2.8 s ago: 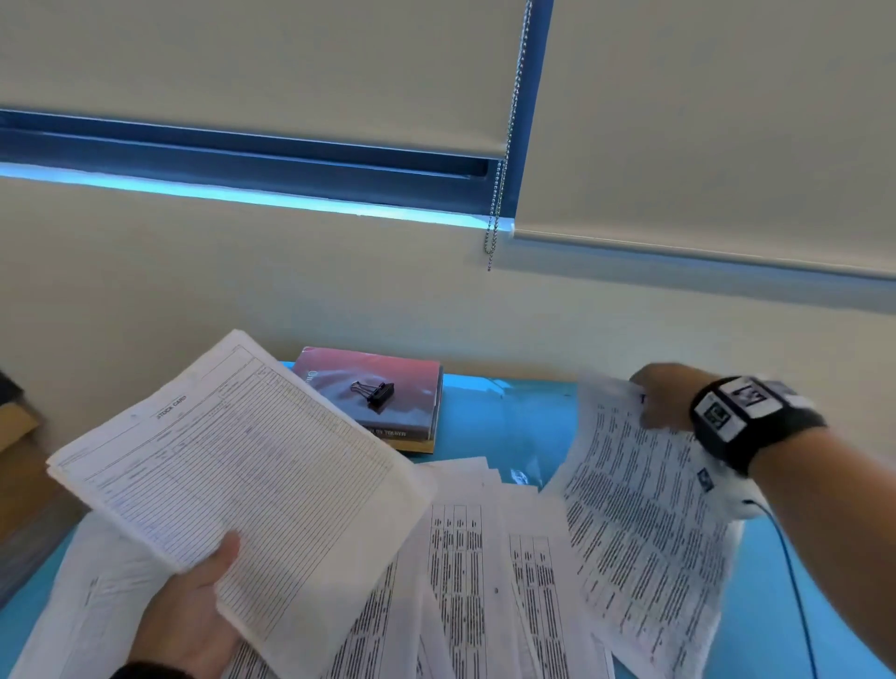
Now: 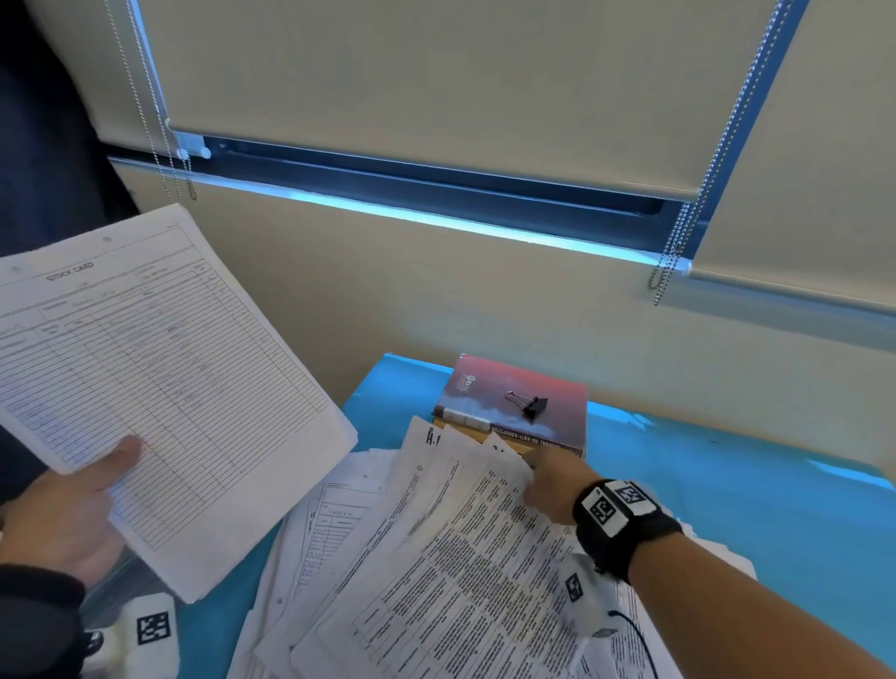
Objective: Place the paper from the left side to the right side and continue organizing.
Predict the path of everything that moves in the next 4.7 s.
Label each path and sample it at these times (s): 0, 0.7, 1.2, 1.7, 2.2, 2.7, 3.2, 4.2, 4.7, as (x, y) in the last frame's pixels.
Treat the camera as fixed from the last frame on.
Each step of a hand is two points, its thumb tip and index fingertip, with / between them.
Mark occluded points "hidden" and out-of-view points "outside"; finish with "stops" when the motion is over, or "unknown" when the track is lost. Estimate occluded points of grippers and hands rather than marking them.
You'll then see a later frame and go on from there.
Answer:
stack of printed papers: (157, 392) (421, 382) (565, 474) (570, 461) (575, 494) (565, 500) (557, 471) (761, 545) (763, 557)
printed sheets marked IT in blue: (455, 581) (525, 495) (626, 489) (595, 461) (591, 497) (574, 513) (562, 480) (761, 545) (763, 557)
stock card form sheets: (322, 532) (322, 532) (322, 532) (322, 532) (322, 532) (322, 532) (322, 532) (322, 532) (422, 598)
left hand: (111, 463)/(108, 458) (380, 424)/(389, 415) (489, 413)/(500, 429) (488, 455)/(499, 436) (471, 479)/(488, 463) (501, 472)/(488, 441) (494, 479)/(500, 459) (425, 550)/(413, 475) (414, 515)/(405, 461)
right hand: (525, 493)/(514, 489) (630, 372)/(609, 273) (694, 360)/(688, 350) (754, 311)/(810, 249) (661, 449)/(653, 434) (655, 457)/(656, 436) (616, 491)/(611, 470) (802, 557)/(801, 552) (815, 569)/(811, 563)

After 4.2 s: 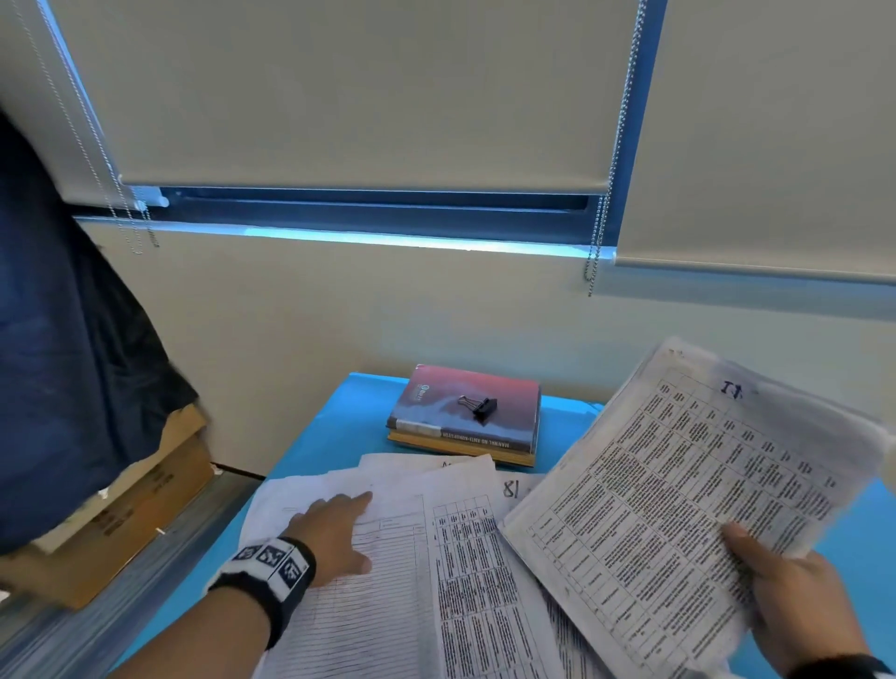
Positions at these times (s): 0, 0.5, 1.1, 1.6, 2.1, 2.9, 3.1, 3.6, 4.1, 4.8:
stack of printed papers: (689, 518) (695, 530) (702, 529) (695, 531) (691, 531) (685, 531) (686, 530) (716, 495) (618, 438) (528, 491)
printed sheets marked IT in blue: (689, 518) (695, 530) (702, 529) (695, 531) (691, 531) (685, 531) (686, 530) (716, 495) (662, 409) hidden
stock card form sheets: (357, 602) (372, 607) (434, 600) (439, 616) (417, 629) (422, 606) (424, 597) (428, 564) (511, 517) (525, 513)
left hand: (377, 559)/(368, 488) (367, 527)/(360, 475) (434, 503)/(436, 498) (425, 509)/(438, 473) (415, 527)/(421, 515) (428, 523)/(427, 520) (429, 509)/(430, 510) (440, 457)/(435, 451) (538, 362)/(533, 349) (504, 332)/(467, 278)
right hand: (727, 525)/(725, 520) (741, 535)/(739, 530) (736, 534)/(745, 537) (737, 532)/(746, 531) unknown

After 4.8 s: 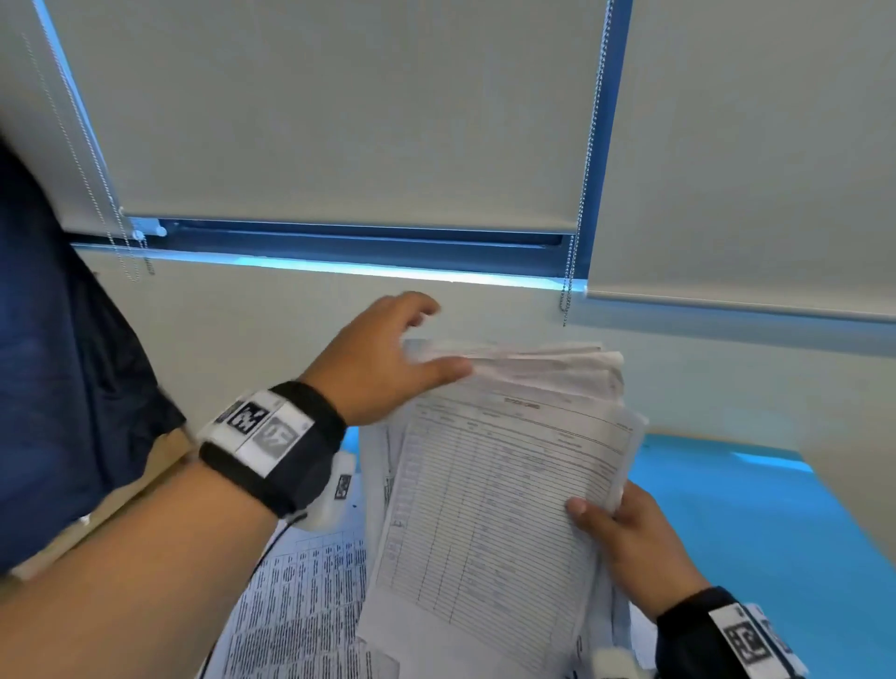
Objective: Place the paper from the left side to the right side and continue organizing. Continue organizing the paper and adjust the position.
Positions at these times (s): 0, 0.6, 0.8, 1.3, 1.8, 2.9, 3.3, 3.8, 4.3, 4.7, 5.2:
stack of printed papers: (501, 511) (515, 465) (503, 500) (510, 446) (469, 472) (462, 530) (468, 521) (464, 525) (457, 516) (484, 427) (481, 494)
stock card form sheets: (497, 532) (515, 486) (503, 528) (510, 446) (469, 475) (462, 534) (468, 524) (464, 530) (457, 516) (484, 427) (481, 494)
left hand: (473, 365)/(444, 314) (440, 462)/(427, 440) (443, 506)/(432, 475) (407, 503)/(414, 473) (343, 476)/(344, 458) (349, 450)/(339, 450) (339, 453)/(350, 461) (345, 430)/(318, 403) (422, 468)/(394, 488) (407, 421)/(415, 409) (419, 503)/(429, 495)
right hand: (573, 500)/(561, 486) (584, 474)/(577, 447) (566, 495)/(554, 486) (569, 478)/(565, 454) (572, 474)/(574, 460) (587, 500)/(585, 447) (577, 514)/(572, 497) (571, 532)/(561, 510) (559, 486)/(567, 474) (548, 459)/(548, 435) (532, 516)/(526, 495)

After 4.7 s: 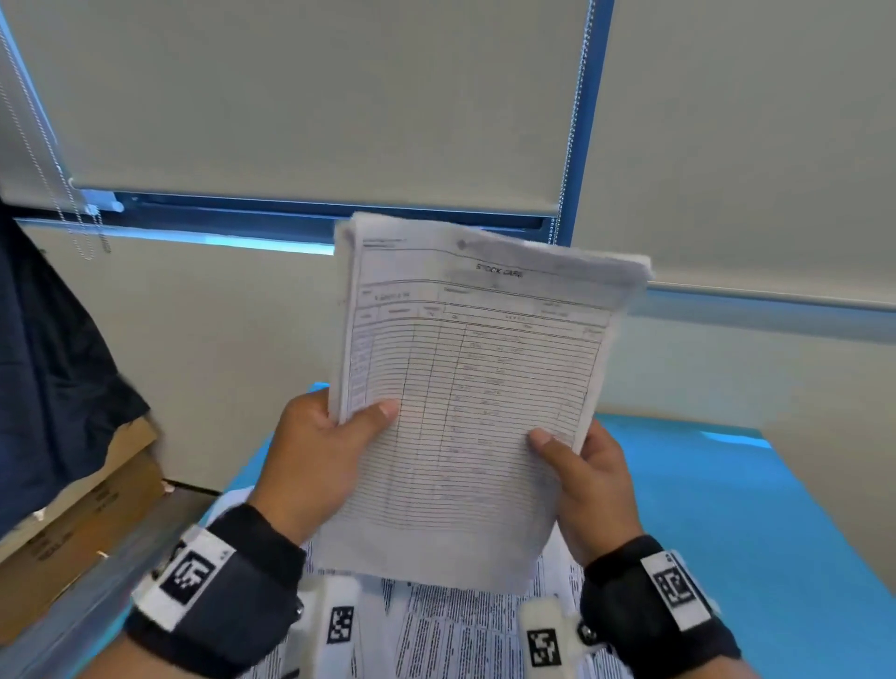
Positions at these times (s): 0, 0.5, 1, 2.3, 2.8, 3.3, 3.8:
stack of printed papers: (469, 406) (464, 474) (534, 465) (653, 506) (662, 513) (689, 502) (712, 471)
stock card form sheets: (469, 406) (464, 474) (534, 465) (653, 506) (662, 513) (689, 502) (712, 471)
printed sheets marked ADMIN: (455, 637) (455, 637) (455, 637) (438, 563) (461, 570) (461, 558) (453, 540)
left hand: (390, 400)/(399, 388) (401, 485)/(412, 476) (380, 472)/(381, 455) (443, 503)/(444, 501) (453, 510)/(461, 507) (458, 485)/(468, 481) (439, 437)/(419, 436)
right hand: (531, 437)/(531, 413) (515, 494)/(509, 474) (586, 465)/(582, 488) (700, 511)/(697, 522) (714, 518)/(709, 531) (736, 511)/(735, 527) (754, 487)/(753, 503)

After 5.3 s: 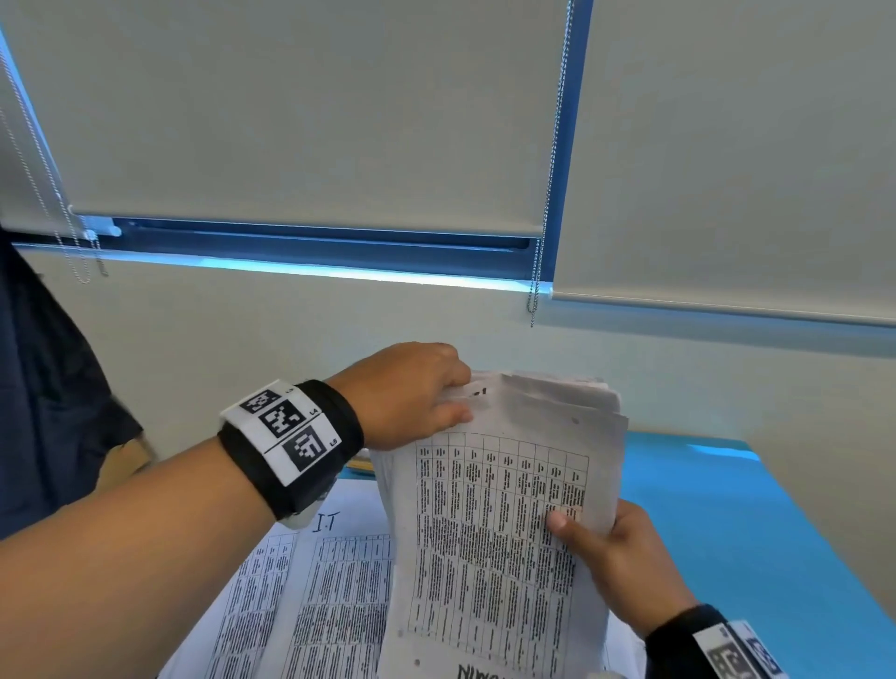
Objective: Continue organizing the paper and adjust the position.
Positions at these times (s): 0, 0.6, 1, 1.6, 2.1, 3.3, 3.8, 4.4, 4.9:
stack of printed papers: (497, 532) (561, 514) (651, 509) (674, 521) (676, 520) (656, 486) (540, 505) (534, 503) (521, 507)
printed sheets marked ADMIN: (497, 546) (554, 528) (641, 522) (665, 533) (669, 537) (688, 501) hidden hidden hidden
printed sheets marked IT in black: (336, 602) (336, 602) (397, 581) (445, 591) (446, 589) (592, 474) (566, 516) (543, 522) (523, 517)
left hand: (473, 406)/(451, 402) (424, 384)/(415, 362) (394, 528)/(407, 479) (449, 538)/(454, 531) (439, 519)/(447, 528) (553, 382)/(521, 374) (551, 388)/(515, 382) (457, 494)/(442, 471) (455, 486)/(448, 462)
right hand: (539, 508)/(546, 524) (612, 509)/(607, 521) (699, 515)/(698, 520) (716, 530)/(722, 538) (729, 530)/(732, 533) (642, 508)/(640, 524) (612, 548)/(589, 517) (589, 504)/(585, 503) (577, 487)/(574, 481)

